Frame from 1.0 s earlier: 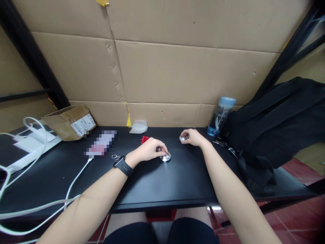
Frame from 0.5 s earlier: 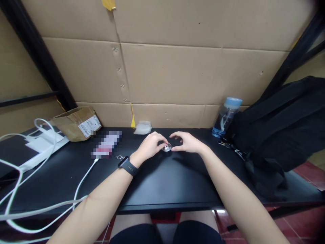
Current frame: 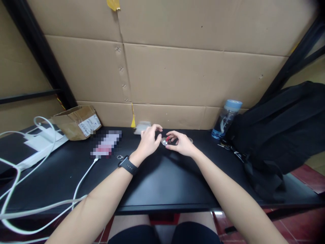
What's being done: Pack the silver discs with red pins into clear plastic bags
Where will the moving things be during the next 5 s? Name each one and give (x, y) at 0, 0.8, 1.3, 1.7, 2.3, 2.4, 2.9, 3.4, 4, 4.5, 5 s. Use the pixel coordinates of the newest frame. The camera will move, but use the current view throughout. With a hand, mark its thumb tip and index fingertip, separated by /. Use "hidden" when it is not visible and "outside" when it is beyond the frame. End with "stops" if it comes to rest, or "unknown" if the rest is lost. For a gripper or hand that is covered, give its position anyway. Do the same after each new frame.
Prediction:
silver disc: (166, 142) (170, 141) (187, 136) (187, 140) stops
red pin: (168, 139) (171, 139) (151, 139) (150, 140) (150, 141) (149, 140) hidden hidden hidden hidden hidden
left hand: (161, 136)/(163, 131) (166, 140)/(164, 133) (152, 139)/(152, 137) (150, 142)/(149, 139) (149, 143)/(148, 140) (149, 143)/(148, 140) (144, 135)/(143, 136) (116, 163)/(115, 165) (148, 182)/(148, 164) (148, 182)/(148, 165) (145, 145)/(148, 142)
right hand: (166, 148)/(166, 135) (168, 144)/(166, 134) (186, 140)/(182, 132) (190, 144)/(186, 139) (189, 145)/(186, 140) (188, 145)/(186, 139) (188, 146)/(186, 137) (193, 149)/(192, 141) (195, 179)/(194, 165) (195, 179)/(194, 165) (190, 166)/(186, 159)

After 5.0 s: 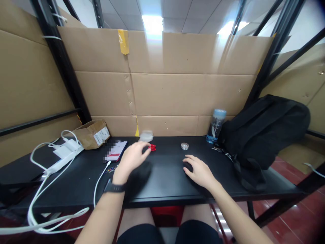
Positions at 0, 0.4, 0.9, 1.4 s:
clear plastic bag: (146, 136) (146, 136) (146, 136) (163, 139)
left hand: (149, 149)/(150, 147) (145, 142)/(146, 139) (143, 138)/(143, 140) (163, 138)/(164, 138)
right hand: (186, 166)/(183, 161) (182, 138)/(181, 137) (185, 141)/(183, 139) (183, 144)/(182, 141)

